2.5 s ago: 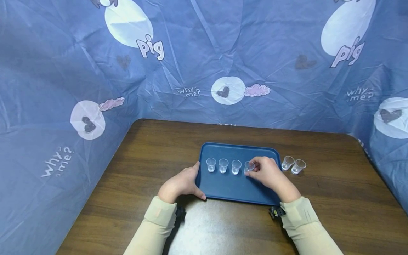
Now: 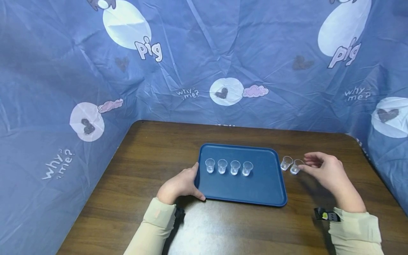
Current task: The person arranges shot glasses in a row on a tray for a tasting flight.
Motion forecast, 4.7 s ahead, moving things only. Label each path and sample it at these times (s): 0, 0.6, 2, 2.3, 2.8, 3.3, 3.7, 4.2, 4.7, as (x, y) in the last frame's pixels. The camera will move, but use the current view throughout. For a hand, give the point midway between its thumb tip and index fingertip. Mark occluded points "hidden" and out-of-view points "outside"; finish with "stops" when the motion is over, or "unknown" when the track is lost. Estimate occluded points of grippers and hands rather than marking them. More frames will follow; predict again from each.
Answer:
clear shot glass: (296, 166) (296, 166) (298, 168) (288, 168) (272, 169) (263, 170) stops
right hand: (294, 160) (293, 163) (290, 166) (281, 166) (265, 167) (257, 168) (255, 167) (255, 168) (263, 164)

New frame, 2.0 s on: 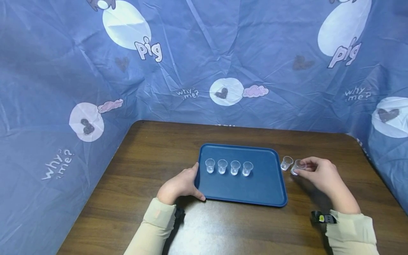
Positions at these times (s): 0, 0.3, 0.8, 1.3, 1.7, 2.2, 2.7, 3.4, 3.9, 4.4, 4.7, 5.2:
clear shot glass: (298, 168) (289, 168) (272, 170) (263, 170) stops
right hand: (290, 166) (282, 167) (266, 168) (257, 168) (255, 168) (255, 168) (263, 165) (281, 158) (286, 157) (286, 159) (285, 159) (281, 161)

